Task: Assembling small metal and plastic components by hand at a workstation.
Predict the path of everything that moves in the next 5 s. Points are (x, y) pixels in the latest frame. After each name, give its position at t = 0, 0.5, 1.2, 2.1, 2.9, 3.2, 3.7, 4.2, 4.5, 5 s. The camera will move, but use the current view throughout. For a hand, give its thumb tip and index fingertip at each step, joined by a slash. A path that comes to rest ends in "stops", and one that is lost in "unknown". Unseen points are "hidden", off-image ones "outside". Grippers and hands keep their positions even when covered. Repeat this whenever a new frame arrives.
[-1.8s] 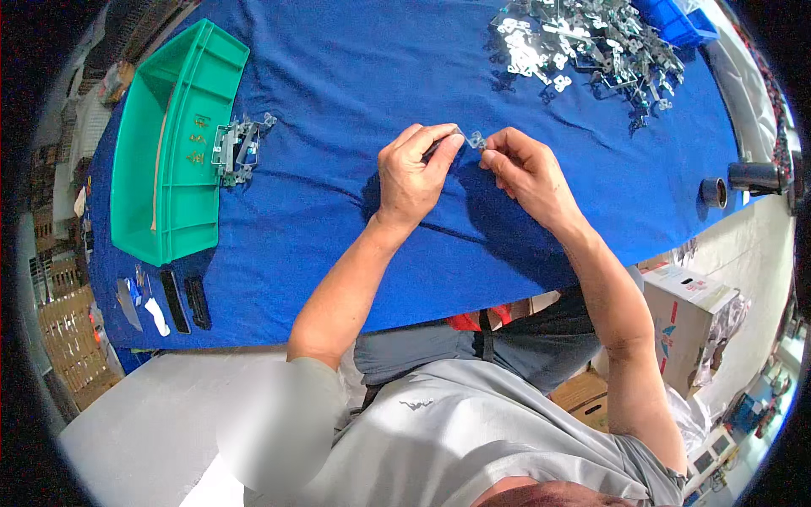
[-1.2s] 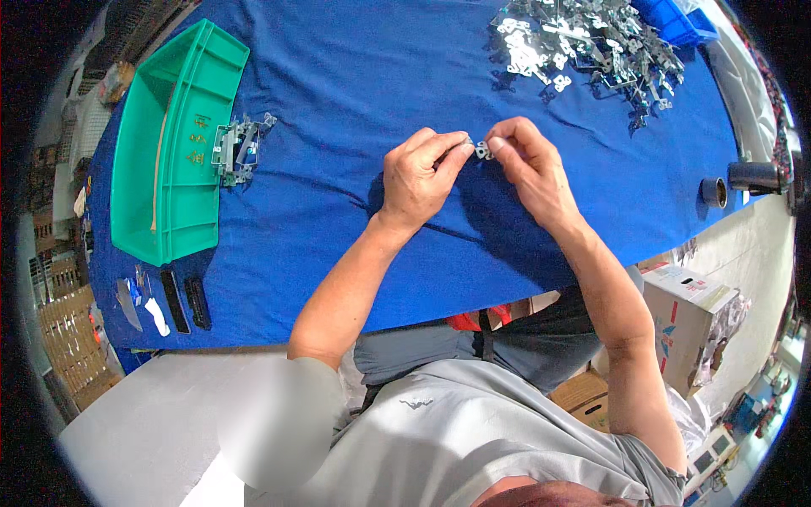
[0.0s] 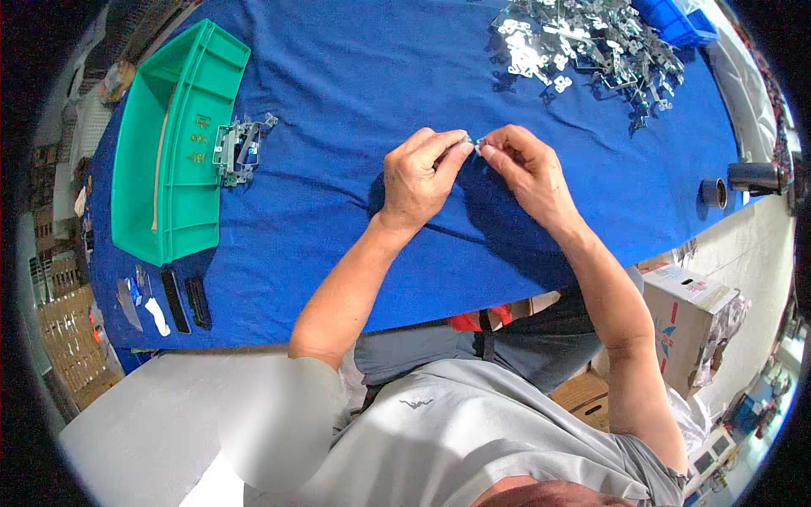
bent metal bracket: (470, 142) (464, 134) (464, 135) (480, 145) (447, 132) (451, 137) (459, 132) (463, 133) (466, 139) (477, 150)
thin metal pin tool: (484, 145) (486, 144) (486, 148) (508, 129) hidden hidden (487, 138) stops
left hand: (467, 147)/(463, 139) (457, 135)/(452, 128) (458, 138)/(452, 128) (473, 149)/(468, 139) (412, 116)/(453, 124) (441, 125)/(450, 108) (454, 140)/(462, 128) (457, 143)/(462, 126) (460, 152)/(463, 127) (471, 163)/(474, 144)
right hand: (486, 153)/(489, 147) (487, 151)/(484, 161) (486, 153)/(485, 162) (505, 138)/(506, 129) (497, 162)/(491, 144) (477, 168)/(476, 162) (494, 146)/(491, 144) (491, 150)/(491, 147) (491, 152)/(488, 150) (492, 146)/(486, 155)

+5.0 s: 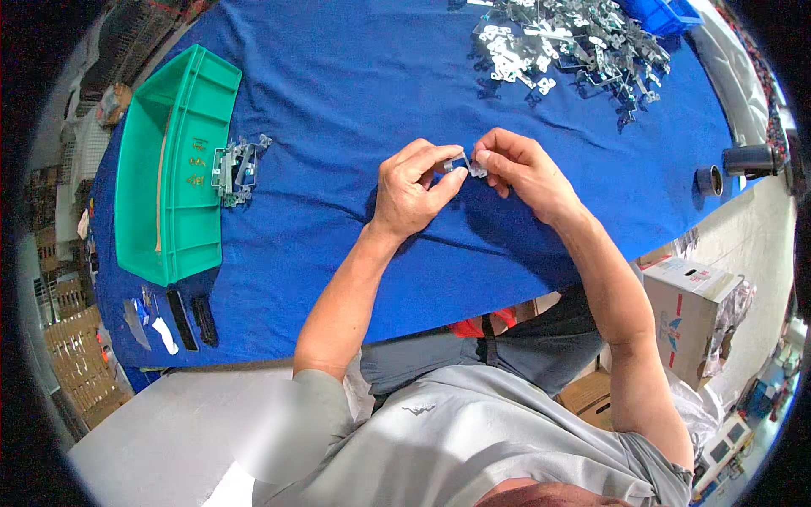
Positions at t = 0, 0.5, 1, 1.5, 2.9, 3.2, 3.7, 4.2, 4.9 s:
bent metal bracket: (464, 158) (445, 135) (453, 142) (463, 151) (460, 148) (465, 154) (445, 134) (452, 141) (467, 154)
thin metal pin tool: (473, 148) (474, 147) (476, 152) hidden hidden hidden (472, 153) (474, 151) (490, 146)
left hand: (458, 172)/(460, 153) (438, 142)/(438, 135) (452, 153)/(446, 138) (458, 168)/(456, 143) (455, 164)/(452, 140) (462, 170)/(460, 145) (439, 143)/(438, 131) (448, 151)/(444, 134) (464, 168)/(462, 147)
right hand: (478, 154)/(473, 162) (479, 153)/(476, 157) (479, 157)/(480, 161) (485, 154)/(478, 157) (483, 151)/(474, 154) (479, 151)/(471, 156) (477, 156)/(473, 162) (477, 156)/(478, 159) (489, 133)/(483, 141)

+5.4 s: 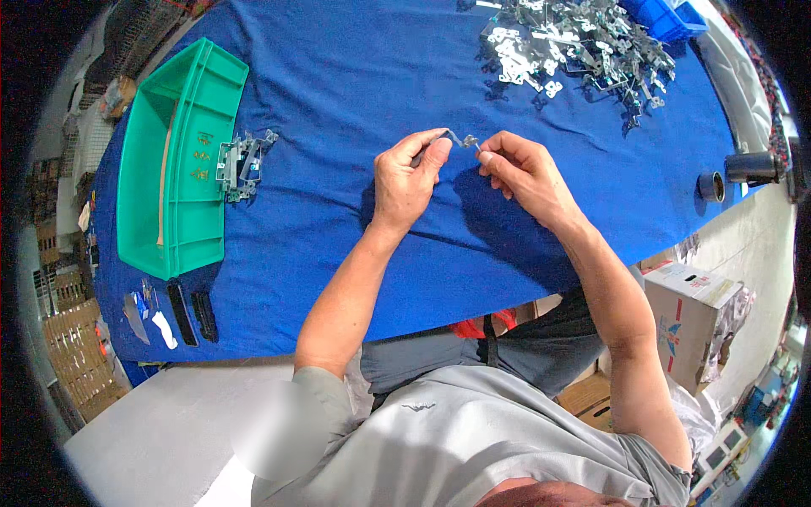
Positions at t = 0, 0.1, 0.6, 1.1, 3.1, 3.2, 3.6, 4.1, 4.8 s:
bent metal bracket: (452, 136) (454, 137) (467, 148) (474, 155) (456, 138) (457, 139) (461, 144) (450, 133) (458, 140)
thin metal pin tool: (479, 150) (480, 151) (488, 150) (496, 148) (480, 151) (480, 152) (483, 148) (486, 143) (481, 151)
left hand: (448, 144)/(446, 138) (450, 146)/(446, 138) (466, 162)/(460, 140) (469, 166)/(466, 146) (457, 152)/(448, 134) (459, 153)/(450, 134) (465, 161)/(454, 139) (453, 149)/(445, 131) (463, 156)/(451, 136)
right hand: (482, 156)/(480, 162) (483, 156)/(481, 161) (488, 153)/(477, 151) (497, 134)/(493, 142) (482, 157)/(479, 160) (482, 158)/(480, 159) (483, 155)/(483, 151) (490, 145)/(485, 155) (484, 158)/(485, 160)

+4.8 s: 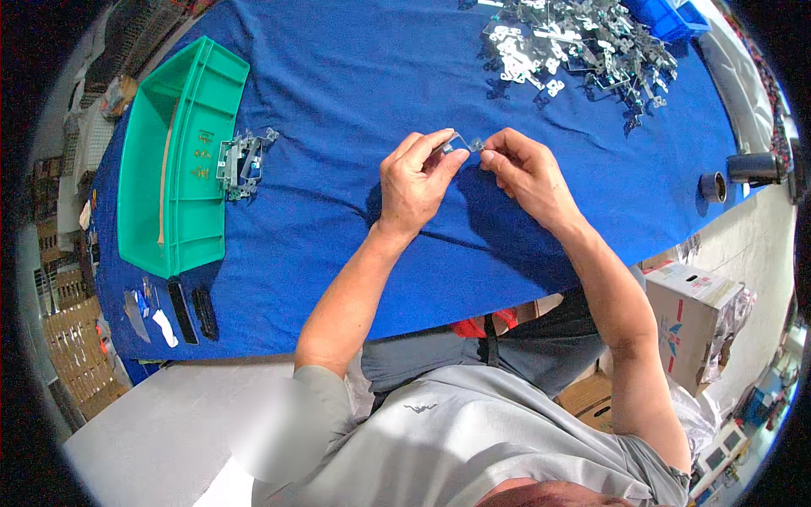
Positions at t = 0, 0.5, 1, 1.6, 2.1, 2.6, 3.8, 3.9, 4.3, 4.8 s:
bent metal bracket: (460, 138) (466, 143) (457, 135) (458, 142) (463, 149) (373, 141) hidden hidden hidden hidden
stack of metal brackets: (243, 164) (243, 164) (243, 164) (243, 164) (243, 164) (243, 164) (270, 158) (265, 162) (166, 136) (178, 121)
left hand: (465, 155)/(453, 134) (470, 163)/(460, 141) (458, 149)/(449, 131) (463, 159)/(453, 139) (463, 162)/(456, 142) (354, 149)/(359, 137) (271, 180)/(243, 134) (269, 182)/(243, 141) (195, 146)/(168, 122) (179, 141)/(161, 121)

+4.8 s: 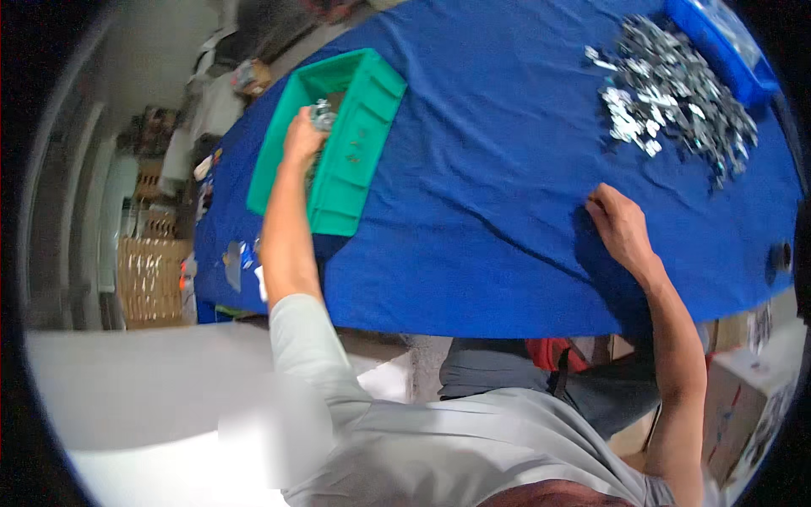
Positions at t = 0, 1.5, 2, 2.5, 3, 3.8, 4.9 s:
bent metal bracket: hidden hidden hidden (605, 76) (557, 104) (558, 174) (573, 189)
left hand: (319, 133)/(304, 112) (645, 99)/(644, 91) (641, 82)/(643, 74) (629, 87)/(621, 62) (569, 95)/(556, 72) (552, 174)/(555, 165) (565, 199)/(569, 181)
right hand: (587, 204)/(593, 201) (555, 220)/(556, 211) (559, 218)/(559, 207) (561, 217)/(562, 210) (568, 218)/(568, 208) (583, 194)/(582, 195) (590, 192)/(579, 193)

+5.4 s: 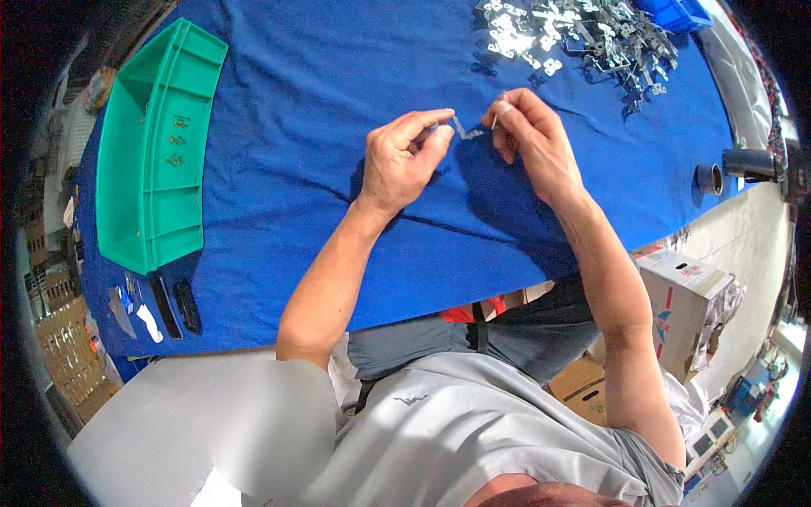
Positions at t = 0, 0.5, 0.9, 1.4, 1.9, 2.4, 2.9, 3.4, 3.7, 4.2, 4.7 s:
bent metal bracket: (456, 123) (445, 110) (456, 122) (464, 133) (441, 106) (455, 116) (460, 127) (440, 105) (444, 108) (455, 118) (463, 131)
thin metal pin tool: (495, 118) (472, 124) (472, 123) (473, 122) (474, 121) (478, 121) (482, 121) (486, 122) (471, 122) hidden hidden
left hand: (447, 132)/(448, 116) (436, 117)/(437, 107) (449, 136)/(452, 111) (455, 147)/(462, 123) (433, 112)/(433, 103) (447, 127)/(446, 107) (449, 139)/(454, 116) (437, 117)/(439, 105) (435, 112)/(436, 104) (445, 129)/(447, 108) (455, 141)/(459, 118)
right hand: (495, 107)/(486, 117) (475, 132)/(473, 134) (479, 134)/(470, 124) (479, 125)/(472, 132) (478, 124)/(473, 130) (476, 133)/(474, 134) (478, 127)/(466, 131) (489, 113)/(482, 122) (473, 129)/(470, 133) (477, 132)/(476, 134) (478, 126)/(469, 129)

